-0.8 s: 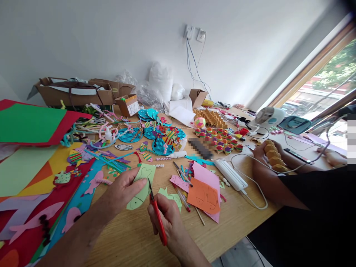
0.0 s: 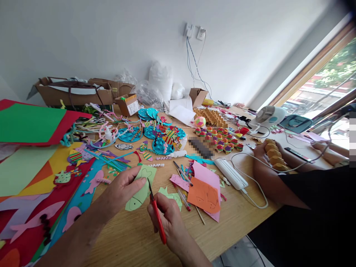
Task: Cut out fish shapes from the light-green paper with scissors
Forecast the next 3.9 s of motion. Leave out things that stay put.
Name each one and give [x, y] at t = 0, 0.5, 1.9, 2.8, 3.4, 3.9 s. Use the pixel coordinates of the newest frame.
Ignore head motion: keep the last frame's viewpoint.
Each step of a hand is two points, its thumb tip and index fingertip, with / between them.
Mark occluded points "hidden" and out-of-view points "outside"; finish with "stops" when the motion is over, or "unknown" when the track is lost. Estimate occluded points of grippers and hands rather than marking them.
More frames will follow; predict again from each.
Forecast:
red-handled scissors: [156, 210] [154, 211] [162, 219] [162, 223] [165, 227] [165, 231]
light-green paper with fish drawing: [141, 188] [138, 190] [154, 190] [155, 192] [156, 193] [156, 196]
left hand: [150, 179]/[148, 183] [146, 175]/[138, 182] [156, 180]/[154, 183] [155, 182]/[153, 190] [155, 180]/[153, 188] [155, 183]/[153, 192]
right hand: [144, 203]/[157, 217] [141, 206]/[156, 219] [153, 195]/[140, 214] [151, 197]/[140, 216] [151, 199]/[140, 214] [148, 202]/[140, 214]

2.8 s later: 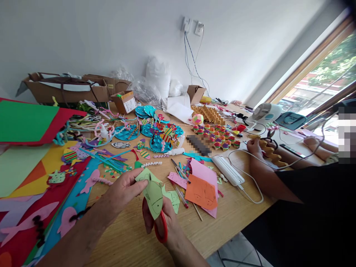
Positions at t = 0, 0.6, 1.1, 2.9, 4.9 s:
red-handled scissors: [160, 222] [162, 225] [162, 230] [156, 215] [150, 188]
light-green paper with fish drawing: [152, 191] [153, 192] [153, 195] [139, 213] [129, 167]
left hand: [152, 181]/[149, 188] [152, 179]/[150, 187] [152, 182]/[150, 191] [139, 189]/[144, 186] [141, 170]/[147, 171]
right hand: [148, 196]/[137, 215] [148, 198]/[137, 213] [145, 201]/[137, 213] [143, 207]/[153, 224] [141, 175]/[140, 191]

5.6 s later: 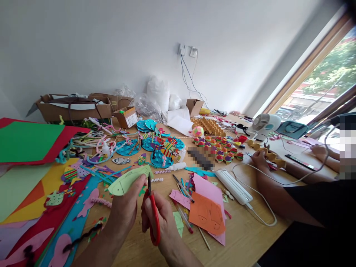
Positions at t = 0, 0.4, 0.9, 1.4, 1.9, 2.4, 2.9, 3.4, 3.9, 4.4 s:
red-handled scissors: [153, 208] [154, 208] [156, 209] [157, 211] [159, 214] [161, 215] [161, 217] stops
light-green paper with fish drawing: [130, 180] [133, 182] [134, 182] [133, 180] [135, 179] [136, 179] [137, 178] [138, 178] [138, 184] [145, 189]
left hand: [144, 174]/[143, 178] [148, 178]/[147, 178] [148, 178]/[148, 177] [148, 179]/[149, 179] [149, 179]/[149, 180] [149, 181]/[149, 183] [149, 182]/[151, 186] [149, 183]/[150, 185] [143, 171]/[141, 174] [149, 190]/[152, 182]
right hand: [145, 194]/[144, 213] [147, 194]/[145, 211] [145, 196]/[146, 214] [146, 200]/[152, 217] [147, 201]/[153, 221] [148, 205]/[155, 224] [148, 207]/[155, 226] [147, 207]/[157, 224] [147, 212]/[159, 227] [156, 208]/[156, 228]

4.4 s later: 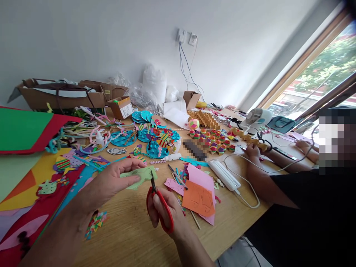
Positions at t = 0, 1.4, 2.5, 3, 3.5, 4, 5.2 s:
red-handled scissors: [158, 202] [160, 205] [161, 207] [160, 206] [162, 207] [162, 207] [162, 210]
light-green paper with fish drawing: [141, 176] [140, 194] [142, 196] [144, 196] [147, 196] [147, 197] [141, 200]
left hand: [145, 176]/[148, 170] [152, 176]/[146, 186] [152, 174]/[146, 184] [154, 176]/[146, 186] [156, 175]/[148, 186] [155, 176]/[148, 187] [152, 178]/[143, 187]

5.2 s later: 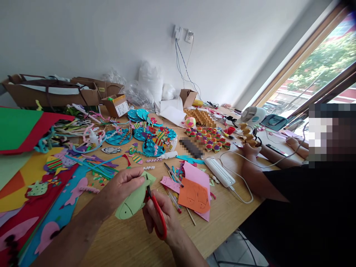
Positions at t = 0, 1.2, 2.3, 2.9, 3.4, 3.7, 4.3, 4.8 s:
red-handled scissors: [156, 208] [159, 217] [150, 197] [149, 200] [152, 202] stops
light-green paper with fish drawing: [135, 199] [119, 212] [129, 160] [125, 169] [129, 170] stops
left hand: [147, 177]/[138, 185] [140, 195]/[127, 201] [141, 165]/[139, 172] [140, 169]/[138, 175] [144, 173]/[143, 175] [146, 173]/[144, 178] [146, 174]/[143, 176] [144, 175]/[144, 178]
right hand: [148, 198]/[147, 213] [145, 215]/[161, 225] [138, 186]/[143, 203] [137, 190]/[142, 206] [142, 188]/[145, 206] [144, 189]/[145, 205] [147, 191]/[148, 208] [148, 192]/[148, 210]

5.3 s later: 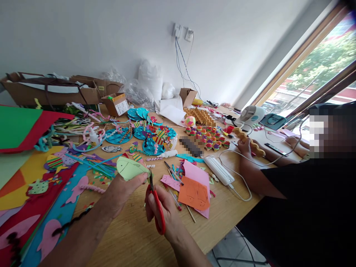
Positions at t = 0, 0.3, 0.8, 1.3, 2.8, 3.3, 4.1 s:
red-handled scissors: [156, 201] [156, 202] [157, 203] [156, 205] [157, 208] stops
light-green paper with fish drawing: [131, 168] [131, 169] [132, 169] [131, 168] [133, 168] [136, 166] [138, 165]
left hand: [146, 173]/[145, 176] [147, 173]/[147, 177] [148, 173]/[147, 179] [146, 177]/[145, 180] [145, 179]/[145, 183] stops
right hand: [147, 190]/[150, 206] [147, 190]/[150, 207] [150, 191]/[150, 208] [147, 195]/[150, 212] [147, 197]/[151, 214] [143, 201]/[153, 215] [141, 202]/[155, 216]

